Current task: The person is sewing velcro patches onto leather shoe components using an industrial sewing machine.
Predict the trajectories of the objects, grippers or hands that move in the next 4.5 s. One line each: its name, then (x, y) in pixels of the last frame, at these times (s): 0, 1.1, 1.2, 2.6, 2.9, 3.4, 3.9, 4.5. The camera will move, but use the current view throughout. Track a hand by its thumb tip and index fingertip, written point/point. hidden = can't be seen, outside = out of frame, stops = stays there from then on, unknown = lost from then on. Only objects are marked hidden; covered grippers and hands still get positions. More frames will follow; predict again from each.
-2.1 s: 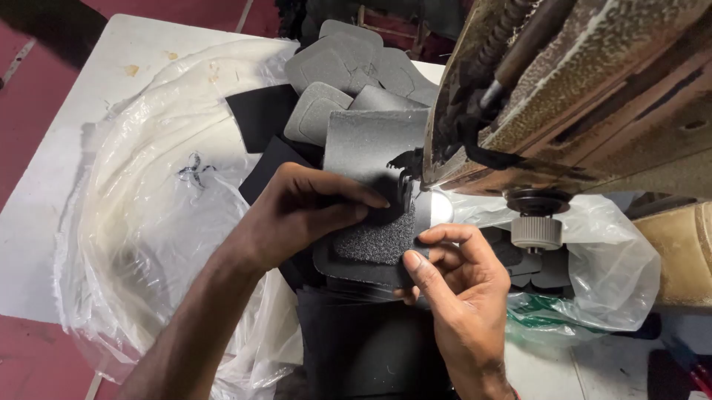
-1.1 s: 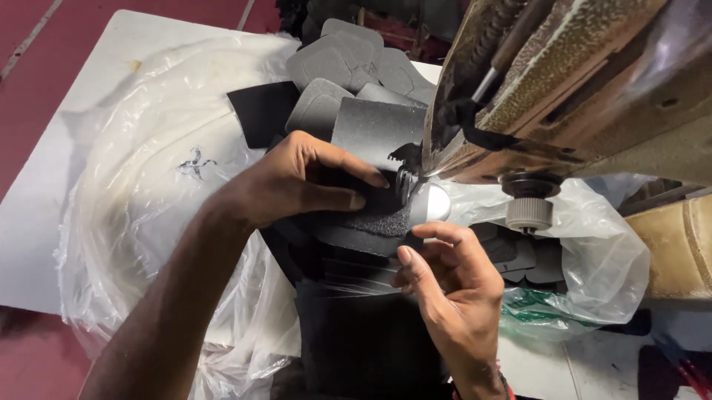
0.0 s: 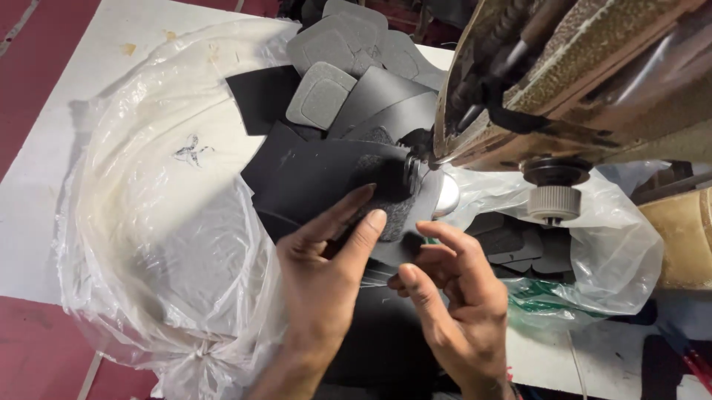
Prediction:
black leather panel with velcro patch attached: (350, 191) (355, 176) (353, 177) (376, 222) (381, 219) (414, 213) (428, 200) (426, 184)
left hand: (380, 225)/(369, 191) (390, 199)/(382, 169) (389, 202)/(381, 170) (376, 195)/(392, 158) (374, 191)/(386, 152) (386, 229)/(384, 190) (381, 224)/(389, 198) (383, 203)/(390, 175)
right hand: (401, 275)/(421, 226) (419, 303)/(422, 274) (419, 302)/(422, 271) (398, 269)/(417, 223) (402, 259)/(417, 213) (456, 255)/(470, 210) (469, 241)/(474, 202) (471, 215)/(476, 183)

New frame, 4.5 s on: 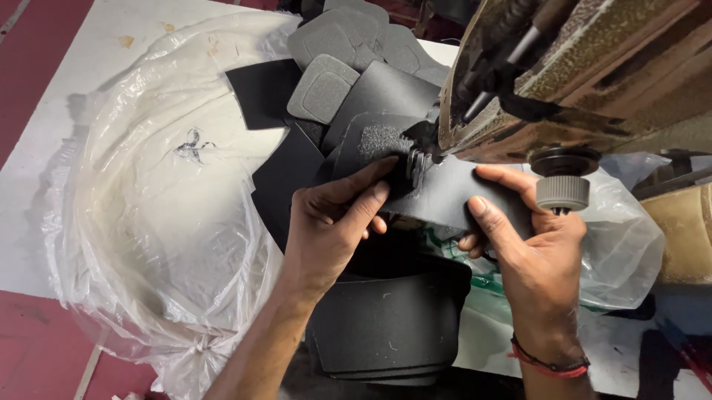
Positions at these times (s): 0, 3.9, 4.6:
black leather panel with velcro patch attached: (428, 178) (303, 167) (313, 176)
left hand: (385, 196)/(392, 168) (341, 211)/(331, 168) (346, 307)/(348, 281)
right hand: (473, 209)/(479, 176) (633, 296)/(633, 280) (508, 239)/(508, 226)

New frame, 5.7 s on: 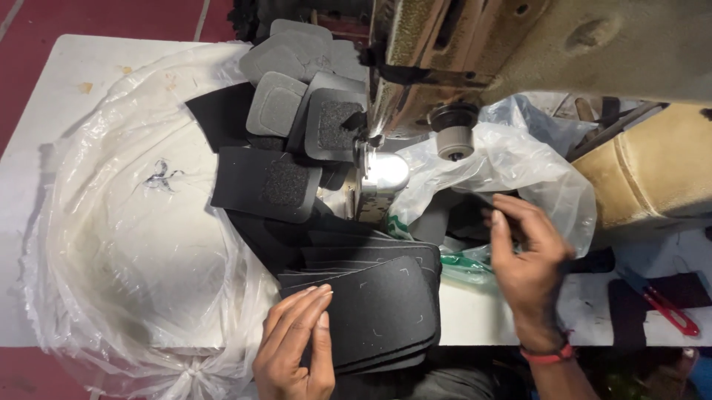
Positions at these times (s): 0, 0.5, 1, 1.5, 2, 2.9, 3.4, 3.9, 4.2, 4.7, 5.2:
black leather panel with corner marks: (367, 312) (367, 312) (357, 311) (366, 304) (367, 294) (332, 275) (353, 272) (352, 269) (352, 272) (352, 279) (354, 281)
black square velcro patch: (472, 213) (476, 253) (448, 281) (439, 285) (430, 314) (416, 290) (402, 292) (399, 289) (398, 290) (385, 290) (392, 298)
left hand: (326, 319)/(333, 296) (360, 340)/(306, 295) (351, 335)/(276, 290) (341, 327)/(299, 278) (320, 294)/(279, 245) (346, 306)/(325, 275) (355, 310)/(340, 272) (363, 319)/(346, 279) (378, 323)/(348, 282) (357, 311)/(334, 276) (366, 317)/(345, 283)
right hand: (497, 217)/(497, 202) (490, 263)/(511, 212) (471, 286)/(469, 272) (461, 290)/(451, 272) (453, 312)/(444, 305) (446, 302)/(442, 284) (429, 319)/(430, 289) (418, 311)/(417, 283) (416, 310)/(415, 282) (435, 294)/(441, 263) (414, 292)/(412, 253)

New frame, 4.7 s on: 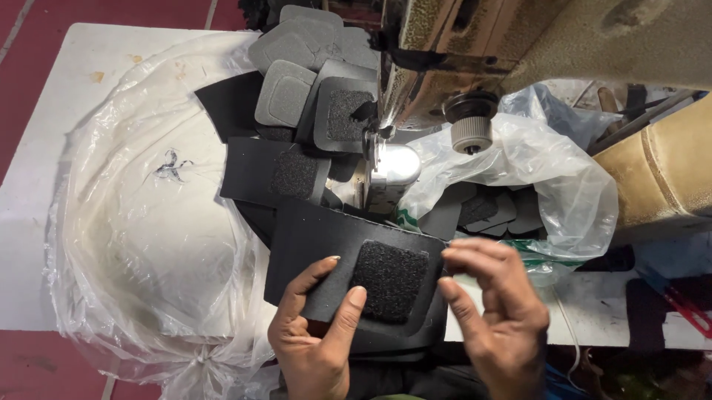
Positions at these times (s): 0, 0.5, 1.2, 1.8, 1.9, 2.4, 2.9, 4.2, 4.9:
black leather panel with corner marks: (356, 270) (358, 273) (370, 268) (364, 274) (364, 274) (360, 270) (359, 265) (342, 270) (316, 213)
black square velcro patch: (389, 282) (396, 291) (402, 286) (393, 292) (393, 293) (391, 300) (389, 298) (374, 296) (346, 247)
left hand: (361, 303)/(337, 267) (370, 309)/(349, 274) (373, 331)/(344, 262) (371, 311)/(357, 279) (368, 311)/(356, 280) (368, 313)/(363, 281) (365, 312)/(357, 281) (355, 319)/(351, 294) (327, 268)/(332, 232)
right hand: (441, 287)/(448, 255) (419, 285)/(418, 245) (429, 277)/(428, 244) (422, 286)/(418, 255) (421, 288)/(417, 259) (416, 290)/(410, 266) (416, 290)/(409, 267) (405, 294)/(398, 256) (384, 254)/(377, 229)

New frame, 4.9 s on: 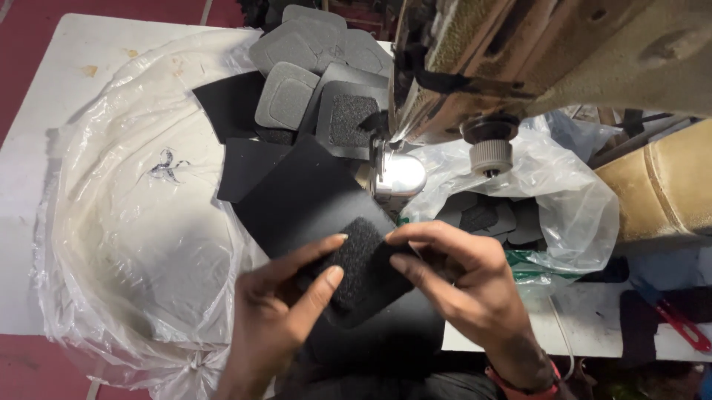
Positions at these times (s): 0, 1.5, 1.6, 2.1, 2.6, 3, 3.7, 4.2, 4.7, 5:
black leather panel with corner marks: (325, 228) (346, 157) (347, 156) (343, 153) (338, 154) (335, 146) (323, 124) (306, 193) (312, 193) (312, 183)
black square velcro patch: (356, 263) (348, 194) (349, 191) (348, 187) (342, 187) (339, 177) (330, 153) (345, 193) (353, 187) (351, 175)
left hand: (336, 284)/(341, 247) (323, 189)/(353, 159) (323, 190)/(353, 160) (323, 185)/(350, 157) (321, 187)/(349, 156) (322, 175)/(345, 146) (315, 154)/(340, 127) (332, 211)/(330, 181) (344, 213)/(339, 183) (344, 201)/(338, 172)
right hand: (396, 271)/(389, 246) (379, 217)/(383, 195) (379, 219)/(384, 196) (378, 217)/(383, 189) (367, 245)/(373, 211) (374, 222)/(371, 210) (396, 207)/(372, 181) (409, 215)/(405, 184) (378, 253)/(382, 225) (379, 267)/(385, 233)

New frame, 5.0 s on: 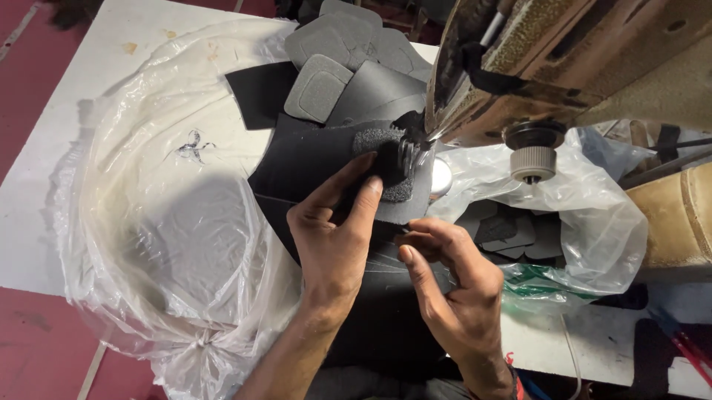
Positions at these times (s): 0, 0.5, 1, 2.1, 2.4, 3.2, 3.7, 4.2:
black leather panel with corner marks: (345, 169) (345, 160) (346, 203) (362, 193) (364, 190) (412, 188) (416, 181) (417, 168)
black square velcro patch: (384, 164) (383, 154) (372, 170) (371, 155) (371, 153) (379, 179) (380, 168) (380, 152)
left hand: (375, 189)/(371, 161) (373, 175)/(372, 149) (386, 237)/(372, 186) (373, 165)/(390, 132) (375, 159)/(389, 131) (381, 213)/(378, 173) (376, 199)/(381, 169) (377, 183)/(384, 156)
right hand: (402, 258)/(412, 224) (396, 259)/(406, 223) (400, 251)/(418, 208) (375, 248)/(388, 210) (378, 241)/(389, 204) (467, 217)/(475, 181) (461, 216)/(463, 184) (465, 198)/(467, 169)

